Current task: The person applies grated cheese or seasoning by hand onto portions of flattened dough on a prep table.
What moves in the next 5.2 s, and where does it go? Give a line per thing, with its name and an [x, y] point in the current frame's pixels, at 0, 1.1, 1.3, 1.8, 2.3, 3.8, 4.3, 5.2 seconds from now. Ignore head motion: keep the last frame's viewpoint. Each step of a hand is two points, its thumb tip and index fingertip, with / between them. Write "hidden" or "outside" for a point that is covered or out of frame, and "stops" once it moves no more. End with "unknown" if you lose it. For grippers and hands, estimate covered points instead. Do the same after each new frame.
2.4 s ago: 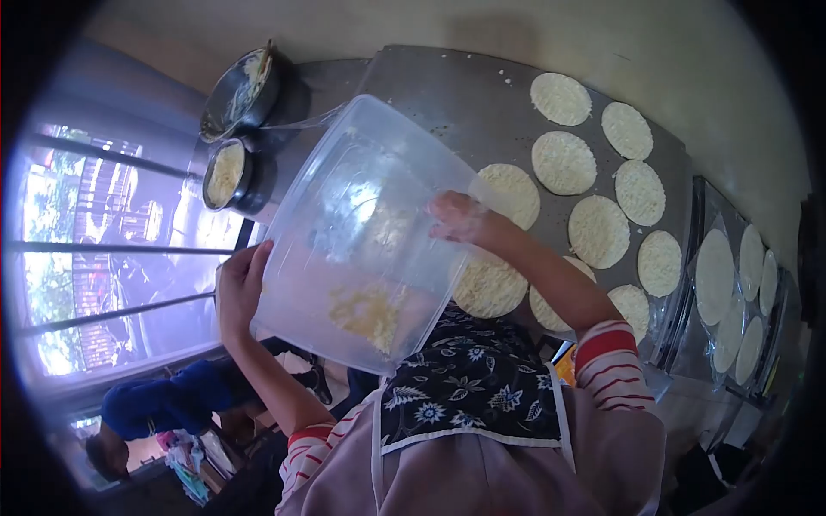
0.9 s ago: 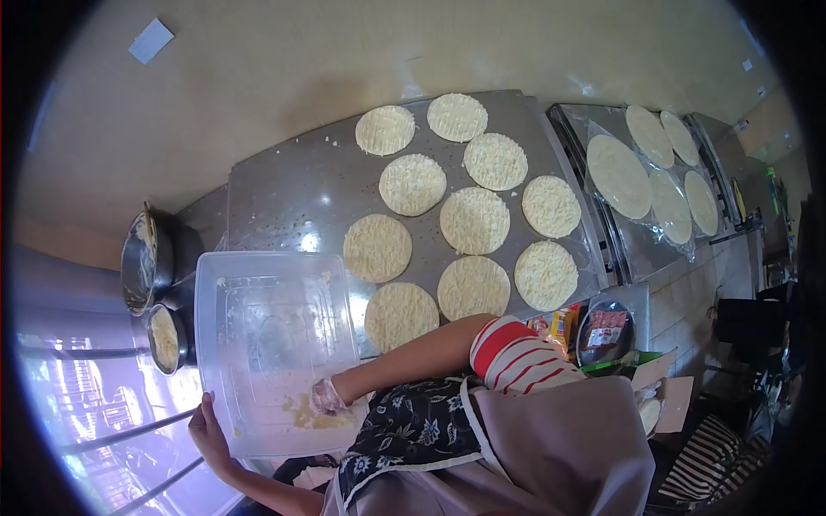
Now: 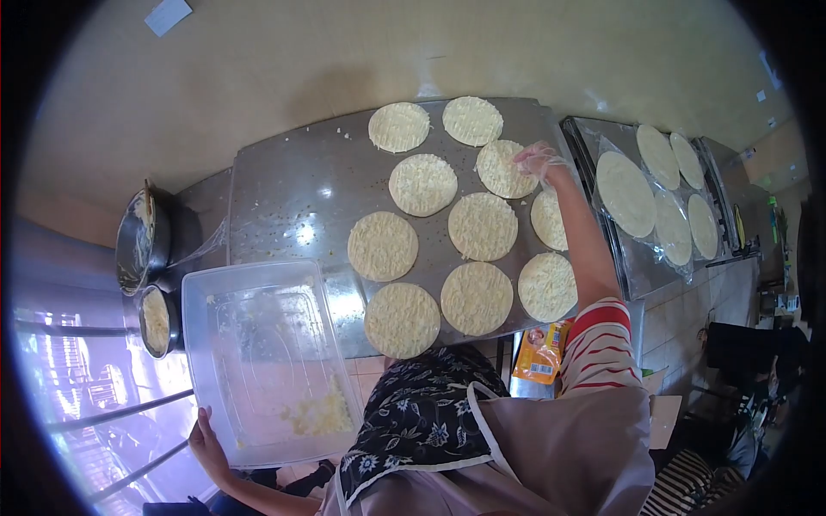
clear plastic container: [268, 361] [270, 362] [270, 361] [269, 361] [269, 360] [271, 324] [264, 322] [246, 340]
left hand: [199, 412]/[204, 409] [200, 413]/[208, 412] [201, 413]/[208, 413] [199, 412]/[205, 412] [198, 412]/[204, 411] [202, 323]/[206, 322] [211, 297]/[217, 296] [174, 367]/[180, 380]
right hand: [518, 164]/[513, 162] [506, 175]/[506, 172] [498, 171]/[496, 168] [526, 139]/[520, 138] [522, 142]/[517, 138] [285, 317]/[278, 307] [296, 362]/[295, 357] [268, 372]/[265, 376]

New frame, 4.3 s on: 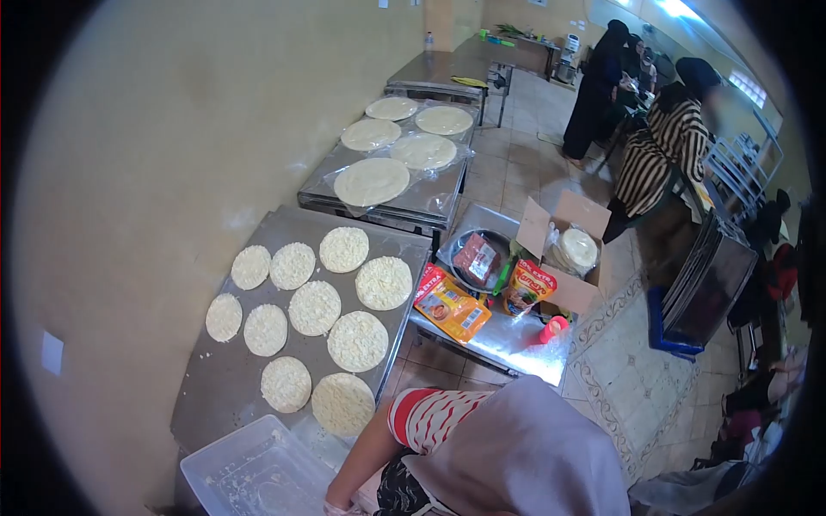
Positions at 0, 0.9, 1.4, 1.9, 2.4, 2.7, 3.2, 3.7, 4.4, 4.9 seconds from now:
clear plastic container: [262, 480] [275, 508] [271, 515] [270, 514] [278, 510] [288, 512] [299, 513] stops
handful of grated cheese: hidden hidden outside outside [282, 491] [232, 303] hidden hidden hidden hidden
left hand: [216, 487]/[226, 492] outside outside outside outside outside outside stops
right hand: [347, 507]/[344, 505] outside outside outside [272, 487]/[278, 496] [231, 300]/[229, 302] [231, 259]/[235, 257] [233, 275]/[234, 273] [245, 273]/[244, 272] [246, 253]/[250, 250]

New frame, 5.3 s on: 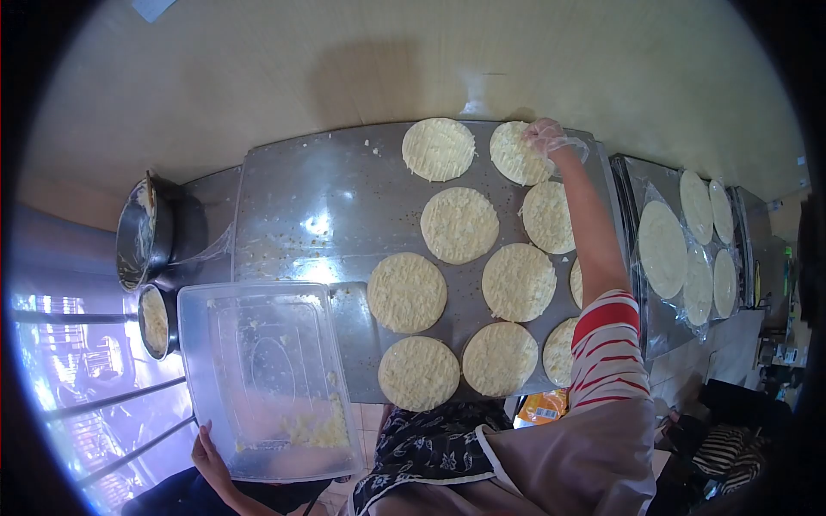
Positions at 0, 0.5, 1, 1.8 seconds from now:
right hand: [524, 136]/[525, 135] [535, 124]/[540, 127] [547, 134]/[547, 135] [541, 156]/[530, 150]

